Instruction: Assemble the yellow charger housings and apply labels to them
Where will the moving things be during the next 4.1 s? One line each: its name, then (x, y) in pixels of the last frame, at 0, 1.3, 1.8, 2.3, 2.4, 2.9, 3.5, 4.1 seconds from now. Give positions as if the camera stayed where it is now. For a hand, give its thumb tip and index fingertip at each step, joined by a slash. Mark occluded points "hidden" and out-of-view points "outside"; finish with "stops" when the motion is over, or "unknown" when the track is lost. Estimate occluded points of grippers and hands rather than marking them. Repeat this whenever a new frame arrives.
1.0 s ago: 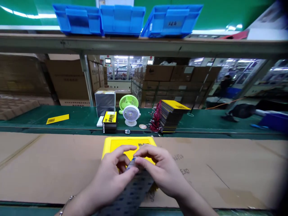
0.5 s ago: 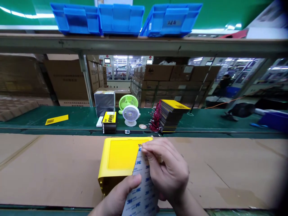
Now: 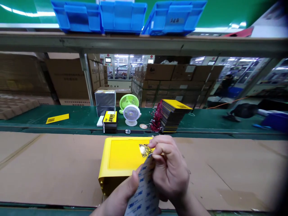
yellow charger housing: (124, 165) (124, 165) (124, 165) (124, 165) (124, 165) (124, 165) (124, 165) (138, 169)
printed label with window: (143, 191) (117, 156) (113, 154) (118, 159) (123, 164) (139, 151) (139, 152) (135, 152)
white 3M backing paper: (143, 191) (141, 175) (246, 179) hidden hidden hidden hidden hidden
left hand: (134, 166)/(159, 168) (100, 139)/(130, 136) (91, 130)/(119, 124) (97, 135)/(123, 128) (101, 140)/(131, 136) (130, 173)/(132, 140) (136, 177)/(132, 144) (124, 163)/(120, 140)
right hand: (157, 153)/(154, 156) (175, 172)/(173, 175) unknown

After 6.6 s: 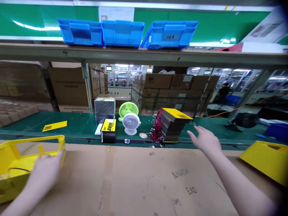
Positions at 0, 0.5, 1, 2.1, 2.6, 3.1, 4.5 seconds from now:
yellow charger housing: (27, 165) (73, 173) (125, 182) (128, 189) (128, 189) (128, 189) (135, 191)
yellow QR code panel with wire: (177, 113) (176, 113) (170, 110) outside (61, 176) (81, 180) (116, 160)
right hand: (190, 130)/(196, 126) (174, 119)/(173, 118) (175, 112)/(174, 108) (132, 211)/(112, 195) unknown

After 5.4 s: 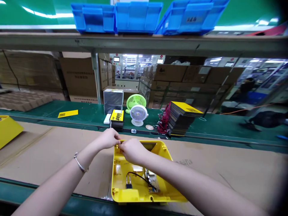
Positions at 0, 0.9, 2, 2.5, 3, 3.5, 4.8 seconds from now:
yellow charger housing: (143, 174) (137, 155) (137, 157) (137, 157) (137, 158) (137, 158) (126, 154)
printed label with window: (117, 116) (117, 116) (119, 113) (117, 115) (118, 116) (119, 103) (141, 168)
yellow QR code panel with wire: (146, 146) (138, 141) (137, 147) (137, 147) (137, 147) (137, 147) (128, 144)
white 3M backing paper: hidden hidden hidden hidden hidden (119, 102) (141, 169)
left hand: (119, 143)/(121, 144) (112, 153)/(118, 150) (125, 122)/(123, 120) (110, 122)/(113, 121) (114, 127)/(116, 120) (107, 107)/(107, 106) (136, 152)/(156, 158)
right hand: (125, 151)/(124, 152) (160, 157)/(158, 157) (147, 133)/(146, 136) (147, 133)/(146, 136) (147, 134)/(146, 136) (148, 133)/(146, 134) (148, 147)/(144, 145)

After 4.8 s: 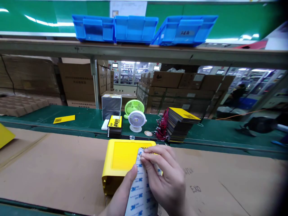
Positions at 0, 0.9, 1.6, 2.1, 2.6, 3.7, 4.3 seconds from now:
yellow charger housing: (124, 167) (124, 167) (124, 167) (124, 167) (124, 167) (124, 167) (139, 173)
printed label with window: (142, 186) (145, 182) (126, 162) (100, 156) (119, 168) (137, 153) (138, 155)
white 3M backing paper: (142, 186) (145, 188) (145, 185) outside hidden hidden hidden
left hand: (136, 164)/(156, 170) (136, 166)/(151, 166) (114, 146)/(145, 149) (79, 136)/(102, 125) (91, 143)/(119, 127) (130, 168)/(130, 145) (132, 173)/(131, 144)
right hand: (147, 159)/(144, 157) (155, 162)/(152, 156) (179, 185)/(175, 187) unknown

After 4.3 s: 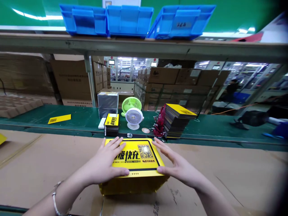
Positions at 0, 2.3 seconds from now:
yellow charger housing: (133, 174) (251, 150)
left hand: (127, 173)/(126, 143) (142, 167)/(143, 166)
right hand: (158, 169)/(154, 144) (206, 149)/(211, 145)

